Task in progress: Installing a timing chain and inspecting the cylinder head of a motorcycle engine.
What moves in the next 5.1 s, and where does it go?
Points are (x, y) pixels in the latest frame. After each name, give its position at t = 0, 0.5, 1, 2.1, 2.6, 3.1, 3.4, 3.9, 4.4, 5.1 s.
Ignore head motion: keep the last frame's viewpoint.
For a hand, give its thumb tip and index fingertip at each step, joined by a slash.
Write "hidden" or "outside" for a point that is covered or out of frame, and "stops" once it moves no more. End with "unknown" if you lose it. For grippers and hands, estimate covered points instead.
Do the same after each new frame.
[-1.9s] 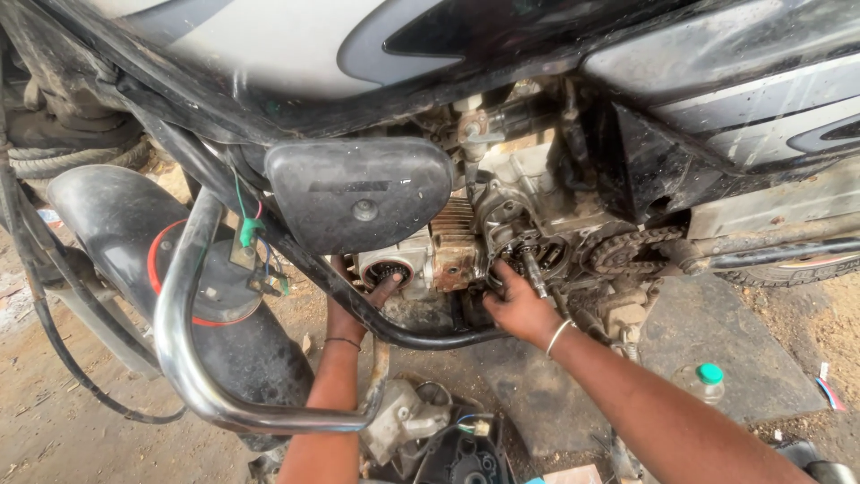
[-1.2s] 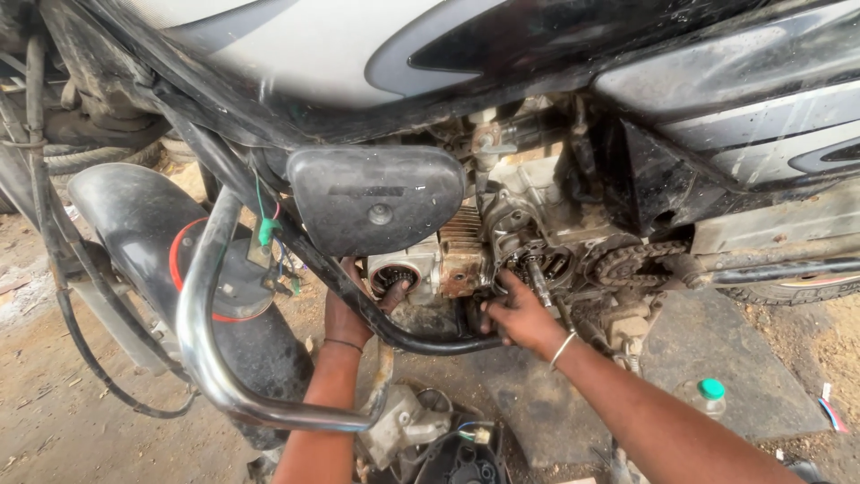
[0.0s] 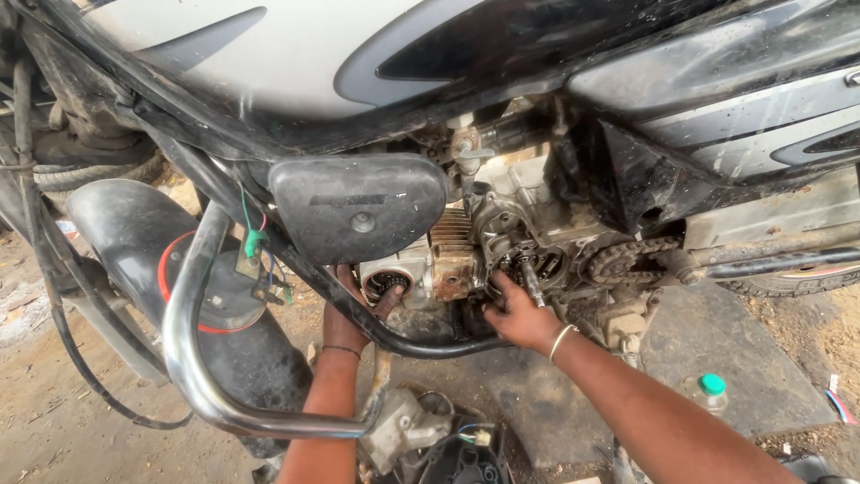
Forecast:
metal timing chain: (511, 266) (501, 267) (501, 273) (390, 273) (388, 274) (388, 276) (392, 274) (387, 273) (378, 270) (379, 264)
left hand: (406, 292)/(346, 250) (402, 291)/(361, 262) (383, 282)/(354, 258) (382, 294)/(341, 259) (378, 292)/(345, 267) (373, 290)/(351, 264) (358, 278)/(359, 264) (357, 277)/(352, 263) (357, 283)/(359, 272) (338, 287)/(364, 288)
right hand: (485, 313)/(497, 273) (482, 293)/(492, 270) (408, 323)/(402, 300) (385, 311)/(386, 283) (387, 311)/(388, 271) (373, 307)/(375, 279) (376, 302)/(375, 287) (379, 277)/(377, 283) (349, 272)/(347, 281) (351, 281)/(360, 279)

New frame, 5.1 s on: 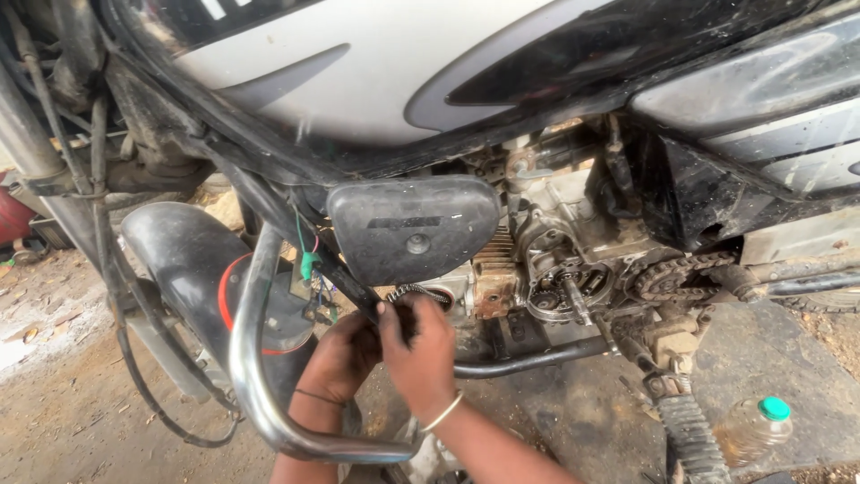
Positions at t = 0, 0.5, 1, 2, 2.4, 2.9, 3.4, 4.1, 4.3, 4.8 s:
metal timing chain: (410, 290) (422, 303) (426, 303) (428, 297) (426, 297) (422, 292) stops
left hand: (366, 312)/(392, 313) (357, 302)/(400, 302) (364, 321)/(381, 316) (416, 316)/(389, 292) (421, 312)/(391, 277) (418, 303)/(388, 273) (415, 302)/(380, 276) (412, 301)/(372, 271) (414, 301)/(373, 270) (419, 303)/(387, 267)
right hand: (383, 309)/(392, 306) (411, 307)/(407, 312) (409, 318)/(413, 312) (419, 302)/(420, 304) (425, 295)/(422, 296) (434, 340)/(429, 297) (458, 351)/(436, 330) (461, 339)/(437, 317) (445, 333)/(430, 310) (459, 337)/(442, 312)

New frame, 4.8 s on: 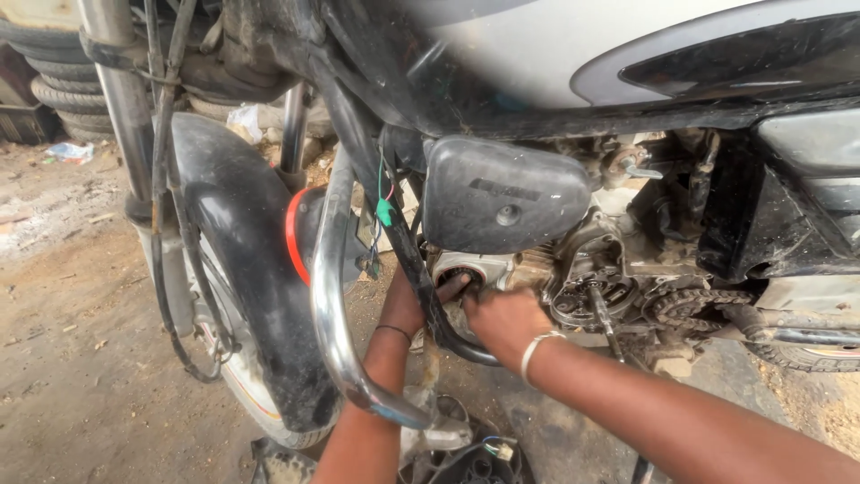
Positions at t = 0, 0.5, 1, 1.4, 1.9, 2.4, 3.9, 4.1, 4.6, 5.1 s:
metal timing chain: (461, 274) (459, 273) (459, 275) (462, 275) (588, 307) (587, 305) (578, 291) (579, 293) (580, 292) (585, 288)
left hand: (469, 282)/(435, 239) (471, 284)/(439, 245) (471, 283)/(430, 238) (464, 285)/(428, 247) (462, 286)/(432, 243) (462, 290)/(420, 248) (472, 288)/(436, 256) (474, 288)/(421, 240) stops
right hand: (495, 323)/(480, 295) (485, 330)/(473, 299) (470, 334)/(472, 304) (473, 323)/(474, 309) (487, 322)/(487, 313) (570, 319)/(589, 295) (548, 309)/(556, 303) (545, 315)/(544, 296) (547, 317)/(548, 296) (556, 305)/(555, 290)

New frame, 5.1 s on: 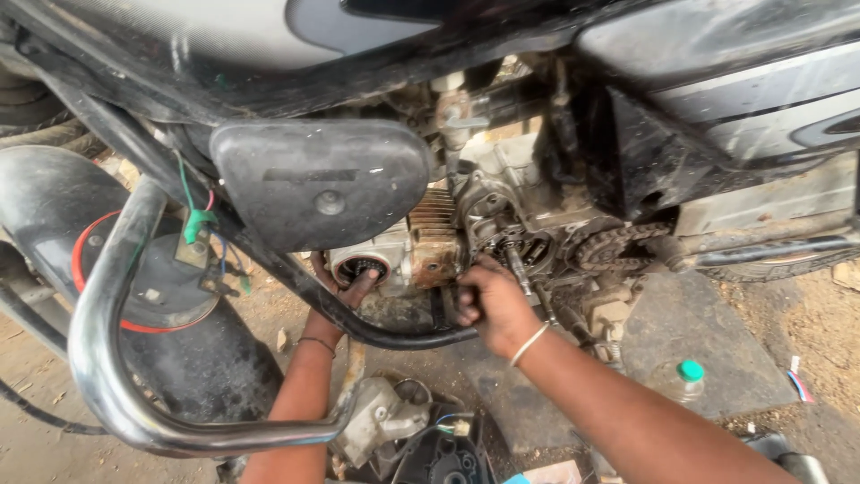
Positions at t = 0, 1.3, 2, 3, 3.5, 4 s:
right hand: (462, 277)/(465, 260) (465, 294)/(479, 254) (480, 293)/(480, 263) (468, 294)/(481, 254) (463, 293)/(486, 254) (462, 292)/(482, 258)

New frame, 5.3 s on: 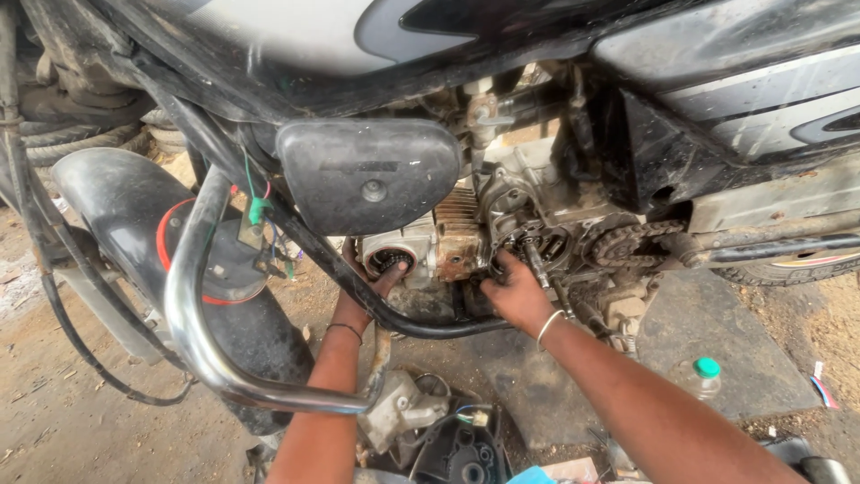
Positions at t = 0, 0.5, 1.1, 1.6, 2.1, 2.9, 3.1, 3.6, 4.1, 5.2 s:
left hand: (404, 268)/(350, 236) (412, 268)/(356, 232) (412, 270)/(357, 231) (405, 267)/(337, 237) (407, 266)/(363, 227) (394, 263)/(358, 248) (400, 266)/(357, 245) (387, 256)/(349, 239) (385, 268)/(361, 242) (390, 273)/(365, 237)
right hand: (485, 288)/(500, 252) (487, 276)/(485, 265) (486, 286)/(485, 254) (492, 287)/(503, 248) (492, 289)/(501, 256) (486, 294)/(498, 254) (489, 288)/(498, 254) (460, 345)/(450, 321) (430, 313)/(398, 284) (415, 319)/(396, 276)

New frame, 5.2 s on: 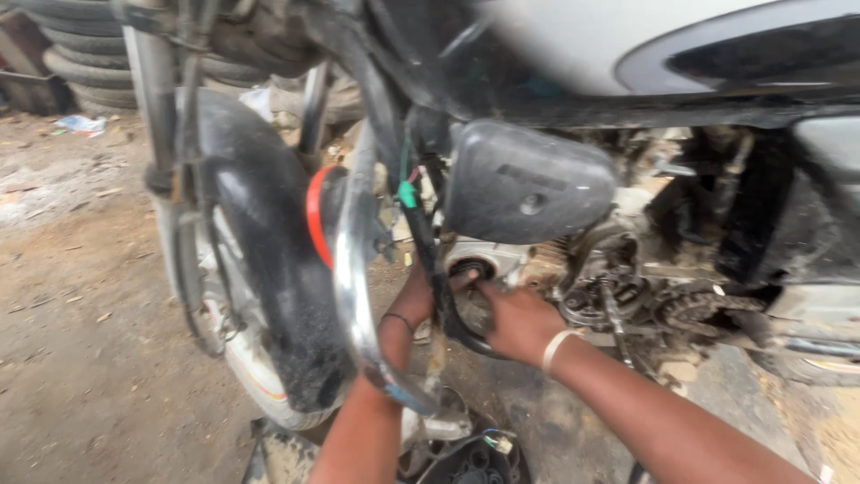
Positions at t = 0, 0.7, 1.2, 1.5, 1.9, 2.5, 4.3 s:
round toothed cam sprocket: (472, 272) (490, 269) (483, 279) (486, 277) (485, 276) (490, 277) hidden
left hand: (482, 279)/(455, 237) (503, 279)/(467, 229) (502, 288)/(475, 237) (507, 286)/(487, 239) (508, 285)/(480, 236) (513, 288)/(481, 235) unknown
right hand: (497, 330)/(483, 283) (548, 357)/(549, 342) (586, 313)/(590, 296) (580, 310)/(576, 306) (569, 320)/(568, 294) (575, 330)/(598, 296) (497, 445)/(485, 438)

